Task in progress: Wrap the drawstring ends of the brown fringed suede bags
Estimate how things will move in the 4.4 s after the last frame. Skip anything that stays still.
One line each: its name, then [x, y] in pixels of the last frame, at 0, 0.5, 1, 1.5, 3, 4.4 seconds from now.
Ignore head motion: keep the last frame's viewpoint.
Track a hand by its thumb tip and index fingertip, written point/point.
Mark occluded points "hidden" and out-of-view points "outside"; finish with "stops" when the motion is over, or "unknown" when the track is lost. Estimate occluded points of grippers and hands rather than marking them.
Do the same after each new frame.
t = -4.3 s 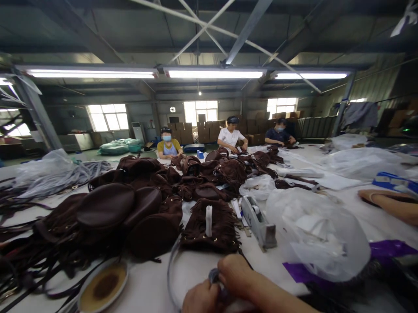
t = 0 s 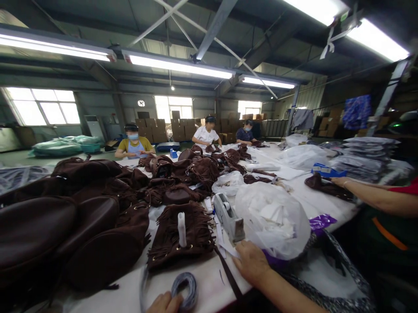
coiled strap in translucent wrapping: hidden [175, 274] [154, 275] [170, 278] [173, 297] [179, 305]
small brown cardboard strip: hidden [212, 255] [172, 280] [162, 265] hidden hidden
right hand: [239, 257]/[238, 256] [222, 260]/[222, 271] [179, 283]/[179, 296] [175, 284]/[173, 279] [182, 298]/[174, 293] outside

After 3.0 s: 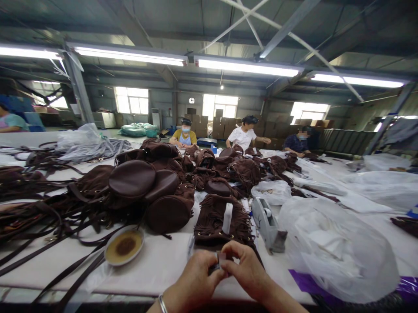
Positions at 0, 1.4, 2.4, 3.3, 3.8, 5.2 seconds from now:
coiled strap in translucent wrapping: [219, 260] [223, 268] [223, 277] [225, 276] [223, 265] hidden
left hand: [226, 273]/[223, 278] [228, 273]/[222, 284] [224, 287]/[221, 296] [228, 290]/[224, 294] [228, 282]/[225, 284] unknown
right hand: [226, 264]/[220, 258] [226, 279]/[224, 275] [226, 284]/[230, 285] [232, 284]/[229, 290] [230, 273]/[231, 282] [278, 216]/[279, 225]

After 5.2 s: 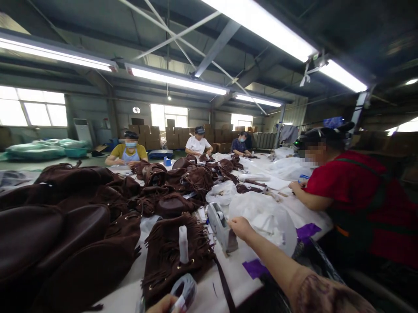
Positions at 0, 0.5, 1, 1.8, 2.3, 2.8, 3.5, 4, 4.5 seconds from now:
coiled strap in translucent wrapping: hidden hidden [186, 288] [184, 285] [181, 285] [180, 287] [176, 306] [145, 289] [145, 289]
brown strap with metal buckle: [225, 287] [225, 287] [225, 287] [225, 287] [225, 287] [225, 287] [225, 287] [217, 285] [181, 309]
right hand: [227, 220]/[229, 229] [232, 230]/[234, 237] [234, 249]/[235, 256] [187, 298]/outside [184, 306]/outside [182, 299]/[190, 312] [201, 298]/[196, 304] outside [194, 303]/[198, 309]

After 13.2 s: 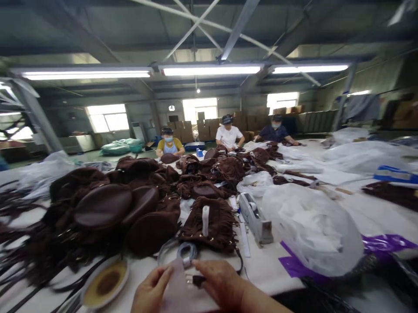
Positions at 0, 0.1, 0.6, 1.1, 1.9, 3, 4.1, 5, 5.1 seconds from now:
brown strap with metal buckle: [196, 280] [195, 281] [195, 277] [195, 285] [200, 291] [206, 281] [213, 283] [214, 290] [214, 289]
white tissue paper sheet: [179, 287] [174, 299] [179, 302] [184, 305] [191, 305] [199, 292] [204, 296] [208, 294] [209, 293]
left hand: [171, 270]/[172, 273] [169, 273]/[170, 279] [169, 290]/[169, 296] [180, 297]/[180, 302] [189, 294]/[192, 301] [194, 281]/[198, 289] outside/[203, 310] outside/[211, 301] outside/[215, 304]
right hand: [206, 291]/[193, 269] [205, 292]/[194, 278] [199, 283]/[196, 283] [201, 288]/[195, 289] [204, 297]/[204, 297] [216, 283]/[218, 287] [221, 282]/[223, 289] [221, 291]/[223, 295] [221, 291]/[224, 296]

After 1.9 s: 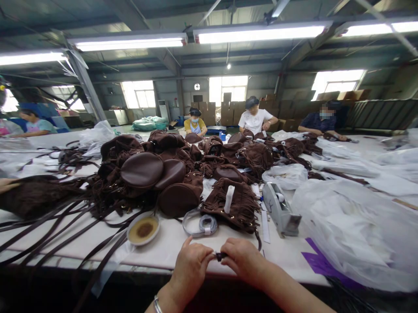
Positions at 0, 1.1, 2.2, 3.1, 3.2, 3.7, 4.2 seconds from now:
brown strap with metal buckle: [221, 256] [226, 249] [232, 252] [233, 258] [233, 258] [235, 253] [236, 251]
white tissue paper sheet: [212, 263] [218, 256] [223, 260] [227, 259] [228, 259] [231, 255] [225, 256]
left hand: [211, 254]/[213, 261] [215, 246]/[218, 253] [225, 278]/[221, 270] [233, 278]/[229, 266] [237, 282]/[233, 269] [241, 271]/[239, 226] [222, 281]/[226, 243]
right hand: [224, 261]/[224, 261] [235, 253]/[236, 257] [240, 254]/[241, 260] [240, 261]/[241, 265] [239, 261]/[242, 265] [241, 255]/[234, 246] [239, 243]/[242, 251]

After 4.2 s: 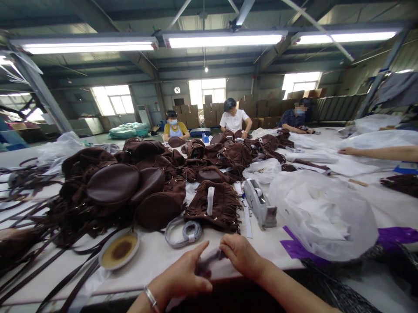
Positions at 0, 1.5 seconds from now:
brown strap with metal buckle: [219, 254] [228, 247]
white tissue paper sheet: [208, 262] [219, 253]
left hand: [205, 289]/[209, 248] [213, 260]/[214, 258]
right hand: [221, 246]/[224, 253] [236, 238]/[233, 244]

